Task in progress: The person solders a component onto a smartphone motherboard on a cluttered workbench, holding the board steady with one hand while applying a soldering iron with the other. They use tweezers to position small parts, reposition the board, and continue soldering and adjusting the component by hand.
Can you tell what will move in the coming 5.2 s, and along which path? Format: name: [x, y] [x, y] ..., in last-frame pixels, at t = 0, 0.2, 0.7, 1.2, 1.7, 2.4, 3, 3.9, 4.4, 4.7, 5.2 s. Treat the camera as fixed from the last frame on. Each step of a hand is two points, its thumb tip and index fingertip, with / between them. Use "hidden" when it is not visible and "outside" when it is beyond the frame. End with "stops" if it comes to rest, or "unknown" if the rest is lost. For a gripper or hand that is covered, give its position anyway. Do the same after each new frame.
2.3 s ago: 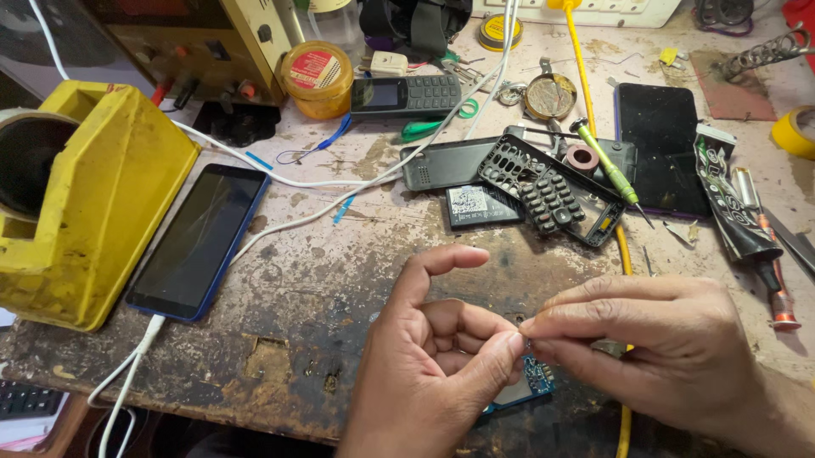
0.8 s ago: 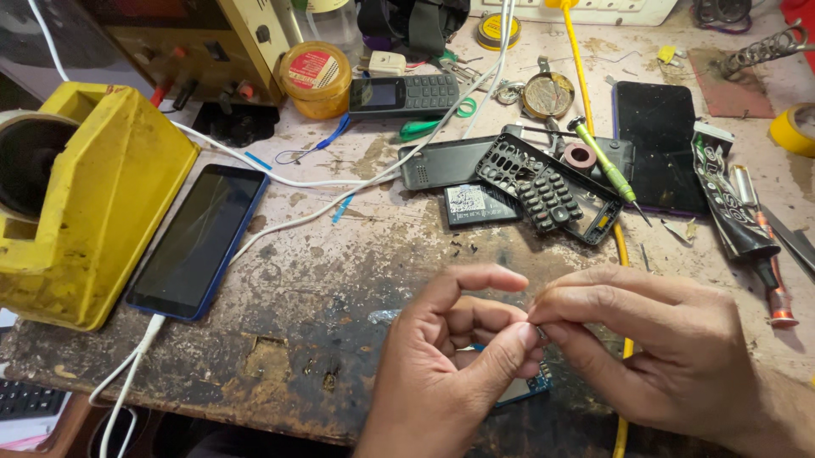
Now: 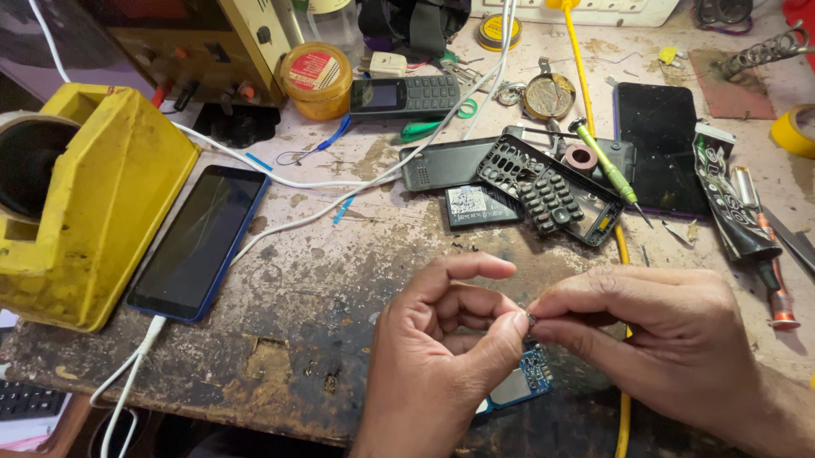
small metal connector: [530, 318] [532, 312] [534, 313] [545, 333] [541, 328] [515, 293] [465, 291] [470, 294] [474, 299] [476, 302] [479, 306]
yellow soldering iron: hidden hidden hidden hidden hidden outside outside outside outside [745, 266] [689, 309]
left hand: [520, 319]/[509, 273] [520, 320]/[526, 286] [528, 325]/[531, 311] [534, 336]/[536, 327] [529, 333]/[531, 321] [504, 306]/[506, 296] [459, 300]/[462, 297] [461, 300]/[463, 298] [476, 319]/[475, 309] [478, 315]/[474, 303] [461, 304]/[462, 293]
right hand: [553, 334]/[547, 309] [550, 327]/[548, 298] [554, 321]/[553, 301] [577, 348]/[636, 309] [576, 344]/[641, 312] [542, 308]/[576, 286] [794, 231]/[787, 221] [779, 113]/[782, 127] outside [763, 270]/[730, 233] [689, 323]/[681, 268]

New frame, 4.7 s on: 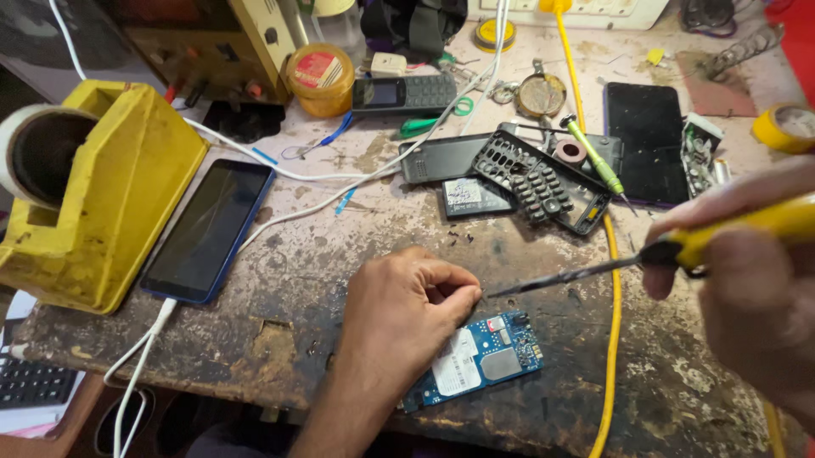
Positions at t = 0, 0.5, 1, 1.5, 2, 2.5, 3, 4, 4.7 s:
yellow soldering iron: [713, 242] [663, 283] [648, 248] [640, 216] [639, 233] [646, 270] [706, 245] [659, 261] [654, 266]
left hand: [471, 295]/[468, 285] [456, 285]/[458, 276] [459, 282]/[459, 275] [458, 282]/[458, 277] [457, 283]/[459, 277] [458, 281]/[459, 278] [467, 284]/[464, 274] stops
right hand: [726, 243]/[701, 213] [661, 292]/[657, 246] [634, 239]/[634, 217] [643, 205]/[629, 208] [644, 221]/[641, 224] [644, 259]/[640, 240] [733, 217]/[700, 227] [662, 251]/[656, 233] [659, 260]/[656, 237]

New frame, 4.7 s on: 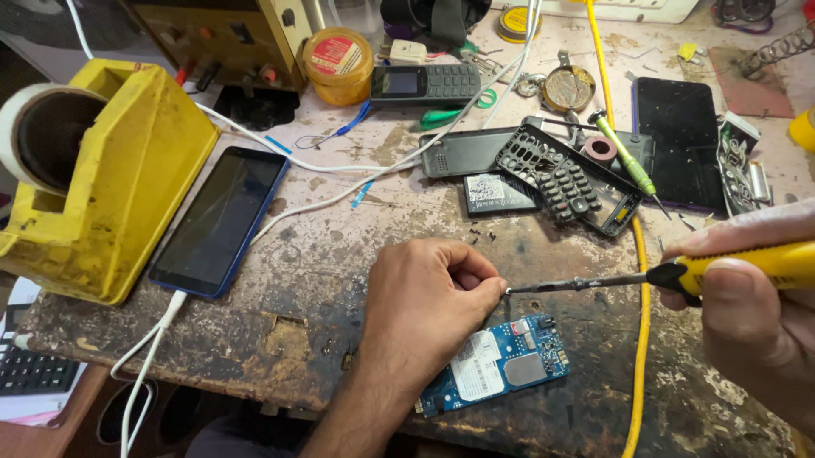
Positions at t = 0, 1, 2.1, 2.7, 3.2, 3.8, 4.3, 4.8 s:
yellow soldering iron: [700, 274] [709, 255] [735, 309] [799, 253] [783, 216] [741, 299] [780, 265] outside
left hand: [499, 285]/[491, 282] [497, 284]/[491, 279] [485, 257]/[490, 251] [489, 293]/[504, 277] [498, 303]/[495, 282] [490, 297]/[497, 283] [505, 296]/[510, 280] [511, 301]/[507, 288]
right hand: [711, 268]/[701, 242] [742, 247]/[714, 243] [728, 274]/[691, 282] [807, 223]/[783, 250] outside/[782, 208] [787, 283]/[750, 264] outside/[786, 244] outside

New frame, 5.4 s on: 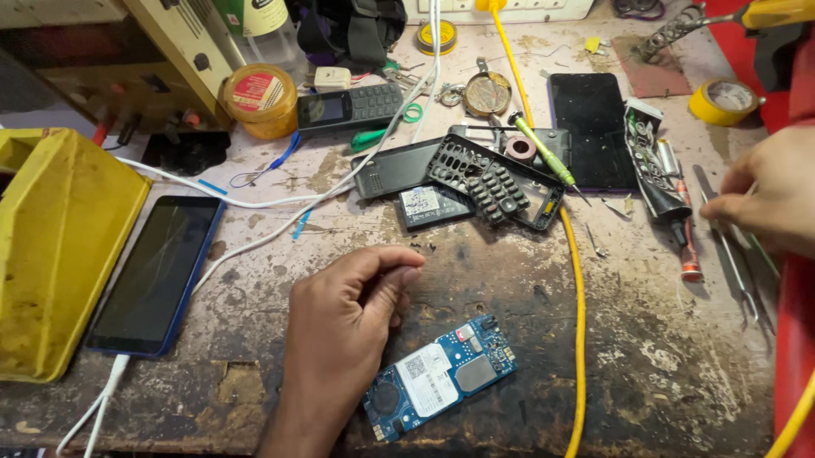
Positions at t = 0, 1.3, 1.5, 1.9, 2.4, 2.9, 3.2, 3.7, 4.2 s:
small metal connector: hidden hidden hidden [407, 268] [392, 270] [425, 284] [484, 317] [492, 315] [499, 316]
curved metal tweezers: [728, 248] [710, 232] [715, 232] [710, 223] [721, 234] [709, 224] [696, 214] stops
orange precision screwdriver: [686, 235] [670, 229] [673, 229] [664, 219] stops
left hand: [408, 272]/[415, 260] [404, 286]/[408, 273] [403, 283]/[405, 272] [402, 282]/[403, 266] [389, 276]/[363, 211] [420, 293]/[376, 202] [475, 327]/[402, 213] [482, 326]/[421, 225] [490, 329]/[490, 308]
right hand: [692, 207]/[712, 210] [684, 206]/[681, 151] [684, 204]/[683, 171] [687, 204]/[687, 163] [690, 209]/[693, 160] [607, 213]/[596, 184] [513, 332]/[502, 295] [514, 325]/[509, 298] [532, 322]/[548, 296]

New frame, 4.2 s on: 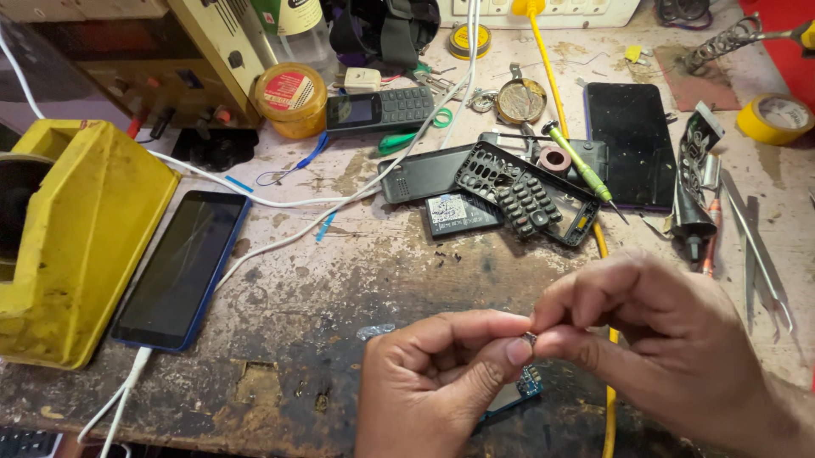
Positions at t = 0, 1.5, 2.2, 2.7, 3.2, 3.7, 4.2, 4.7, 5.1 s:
right hand: [565, 346]/[585, 320] [561, 332]/[590, 286] [559, 339]/[599, 294] [559, 350]/[605, 309] [559, 350]/[603, 309] [556, 357]/[547, 332] [560, 351]/[552, 330] [551, 354]/[533, 330] [554, 345]/[551, 318]

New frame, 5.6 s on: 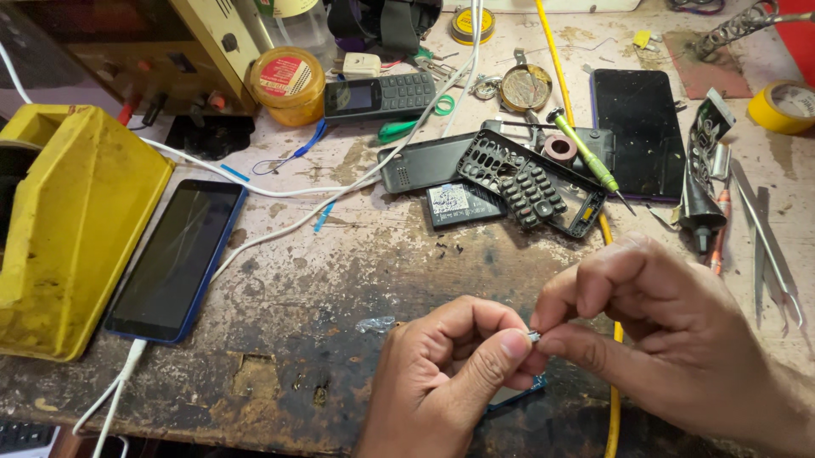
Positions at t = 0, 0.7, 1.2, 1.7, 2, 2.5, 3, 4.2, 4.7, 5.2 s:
small metal connector: [534, 336] [524, 311] [518, 308] [517, 307] hidden hidden hidden [526, 316] stops
blue phone motherboard: [514, 394] [514, 394] [456, 369] stops
left hand: [518, 335]/[527, 343] [488, 399]/[449, 314] [461, 399]/[441, 304] [457, 400]/[430, 303] stops
right hand: [567, 344]/[595, 309] [540, 320]/[553, 296] [539, 318]/[547, 290] [537, 314]/[530, 295] [536, 330]/[535, 308] [545, 320]/[530, 310] [539, 339]/[541, 299] [556, 367]/[528, 345] [567, 329]/[541, 314] [567, 333]/[545, 323]

